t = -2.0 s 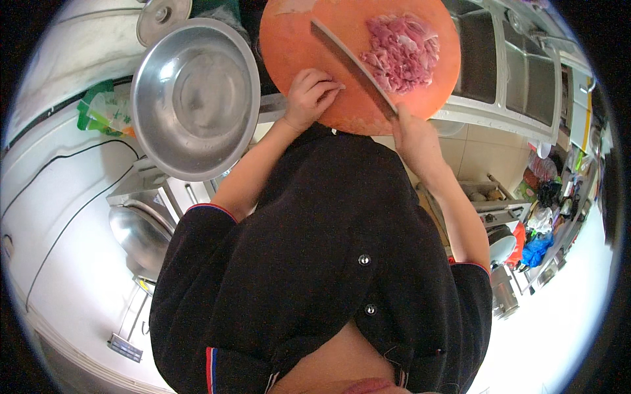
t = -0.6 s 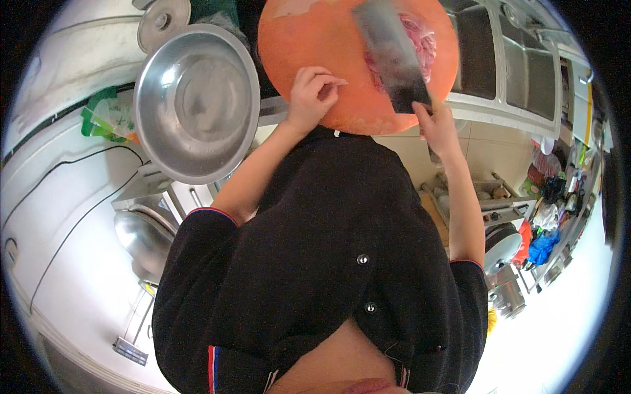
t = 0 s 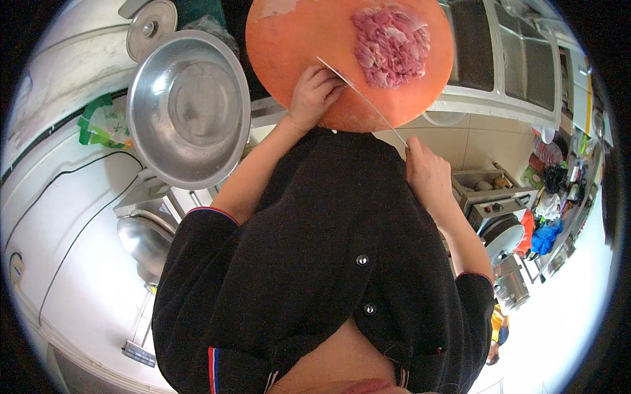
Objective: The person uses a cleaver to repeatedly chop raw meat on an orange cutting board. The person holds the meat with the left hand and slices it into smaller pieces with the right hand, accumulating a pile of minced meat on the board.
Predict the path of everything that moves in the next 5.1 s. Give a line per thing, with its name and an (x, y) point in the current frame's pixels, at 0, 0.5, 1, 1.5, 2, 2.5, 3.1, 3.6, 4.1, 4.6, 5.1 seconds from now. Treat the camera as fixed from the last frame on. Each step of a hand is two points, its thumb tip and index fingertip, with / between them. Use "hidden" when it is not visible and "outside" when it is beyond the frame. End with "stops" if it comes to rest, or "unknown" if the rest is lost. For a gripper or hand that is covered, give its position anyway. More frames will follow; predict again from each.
steel cleaver: (362, 98) (328, 50) (353, 86) (340, 54) (301, 42) (340, 79) (345, 43) (310, 55) (327, 66) (312, 34) (353, 66)
small piece of raw meat: (341, 85) (344, 83) (339, 85) (340, 86) (340, 85) (337, 86) (338, 86) (338, 87) (334, 87) (333, 88) (323, 93)
left hand: (341, 90)/(341, 82) (341, 88)/(343, 81) (338, 89)/(339, 83) (337, 90)/(338, 83) (338, 90)/(337, 83) (337, 93)/(335, 86) (337, 91)/(336, 86) (335, 92)/(333, 85) (333, 93)/(331, 87) stops
right hand: (409, 152)/(412, 148) (377, 94)/(378, 88) (401, 139)/(400, 132) (390, 105)/(391, 98) (358, 84)/(360, 79) (387, 127)/(389, 120) (387, 93)/(391, 86) (363, 106)/(363, 97) (376, 114)/(379, 105) (354, 67)/(358, 61) (389, 112)/(393, 101)

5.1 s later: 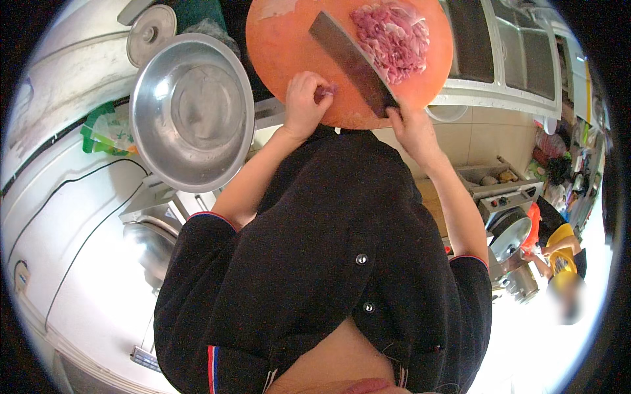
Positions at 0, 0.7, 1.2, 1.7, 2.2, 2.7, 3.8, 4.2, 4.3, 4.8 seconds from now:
steel cleaver: (354, 63) (351, 73) (347, 87) (336, 40) (315, 64) (342, 84) (330, 78) (330, 54) (334, 79) (321, 39)
small piece of raw meat: (325, 92) (343, 88) (344, 87) (346, 90) (346, 94) (343, 93) (342, 95) (343, 97) stops
left hand: (334, 94)/(329, 86) (341, 97)/(341, 90) (342, 96)/(344, 90) (342, 95)/(345, 89) (340, 98)/(343, 93) (337, 101)/(341, 93) stops
right hand: (392, 107)/(395, 96) (395, 125)/(400, 121) (400, 143)/(400, 134) (377, 88)/(381, 81) (372, 111)/(370, 102) (394, 127)/(397, 120) (382, 120)/(384, 114) (380, 97)/(382, 85) (390, 116)/(393, 108) (358, 74)/(364, 68)

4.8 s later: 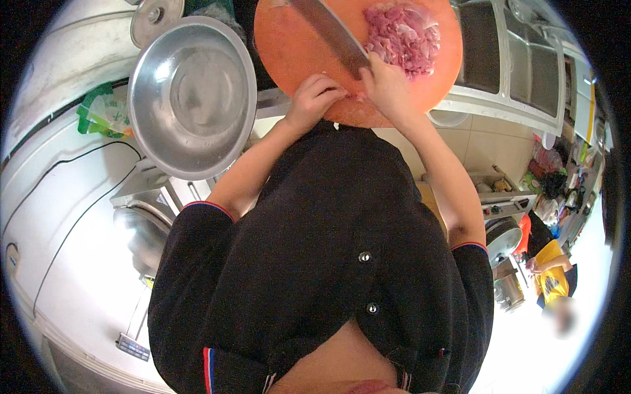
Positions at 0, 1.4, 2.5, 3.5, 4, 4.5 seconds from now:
steel cleaver: (331, 33) (342, 83) (346, 93) (334, 85) (362, 36) (334, 83)
small piece of raw meat: (350, 96) (338, 94) (335, 94) stops
left hand: (337, 98)/(343, 92) (333, 99)/(334, 93) (330, 98)/(334, 94) (329, 98)/(331, 93) (330, 99)/(336, 95) (324, 98)/(329, 92)
right hand: (365, 72)/(372, 66) (390, 135)/(394, 126) (389, 138)/(389, 125) (387, 129)/(388, 124) (388, 78)/(391, 68) (383, 124)/(387, 117)

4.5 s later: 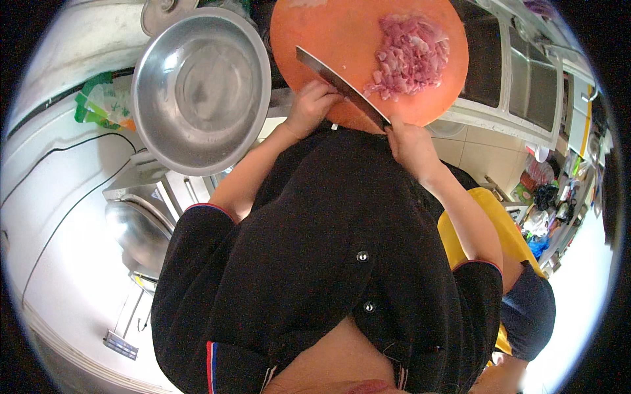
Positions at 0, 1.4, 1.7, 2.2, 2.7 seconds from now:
steel cleaver: (343, 88) (366, 28) (380, 26) (373, 47) (352, 56)
small piece of raw meat: (340, 96) (341, 100) (371, 73) hidden hidden
left hand: (332, 102)/(337, 96) (334, 104)/(336, 100) (359, 83)/(361, 78) (356, 91)/(355, 85) (409, 64)/(401, 59)
right hand: (389, 131)/(393, 123) (390, 76)/(395, 70) (413, 89)/(417, 80) (433, 88)/(442, 81) (434, 78)/(442, 69)

